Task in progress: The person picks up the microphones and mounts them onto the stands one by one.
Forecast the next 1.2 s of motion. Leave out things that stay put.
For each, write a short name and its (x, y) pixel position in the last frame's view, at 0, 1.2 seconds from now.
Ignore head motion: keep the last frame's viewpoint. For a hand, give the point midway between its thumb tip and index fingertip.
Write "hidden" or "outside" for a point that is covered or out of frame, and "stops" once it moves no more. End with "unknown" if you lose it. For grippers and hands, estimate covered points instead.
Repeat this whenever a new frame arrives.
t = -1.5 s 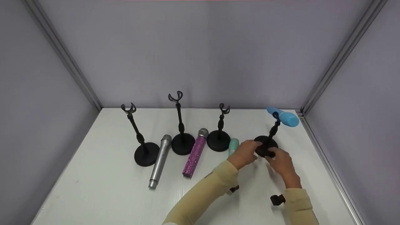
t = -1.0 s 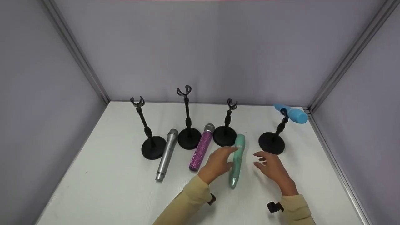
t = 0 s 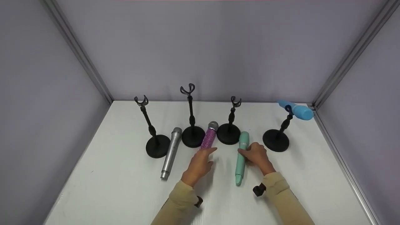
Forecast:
mint green microphone: (241, 158) (255, 151)
left hand: (212, 155) (215, 137)
right hand: (242, 153) (251, 144)

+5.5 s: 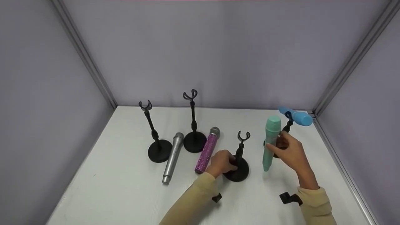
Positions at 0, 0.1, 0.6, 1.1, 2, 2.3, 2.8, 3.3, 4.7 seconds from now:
mint green microphone: (271, 142) (270, 142) (267, 139) (266, 139) (262, 131) (261, 132) (258, 127) (253, 123) (247, 128)
right hand: (269, 140) (268, 140) (266, 138) (265, 138) (260, 133) (259, 134) (255, 130) (250, 127) (241, 134)

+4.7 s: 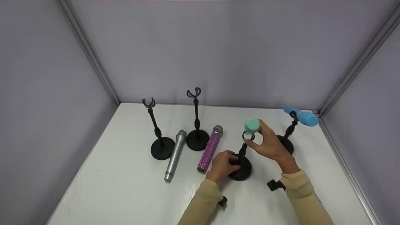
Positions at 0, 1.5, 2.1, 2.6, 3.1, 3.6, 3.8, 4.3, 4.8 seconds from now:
right hand: (245, 133) (241, 134) (241, 136) (249, 138) (240, 151) stops

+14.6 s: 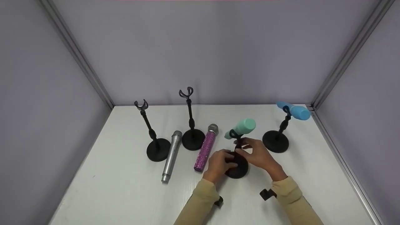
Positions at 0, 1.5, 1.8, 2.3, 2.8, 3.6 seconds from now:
mint green microphone: (240, 129) (245, 120) (246, 115) (246, 110) stops
left hand: (235, 160) (235, 160) (235, 161) (235, 161) (235, 161) (242, 147)
right hand: (235, 147) (237, 138) (238, 134) stops

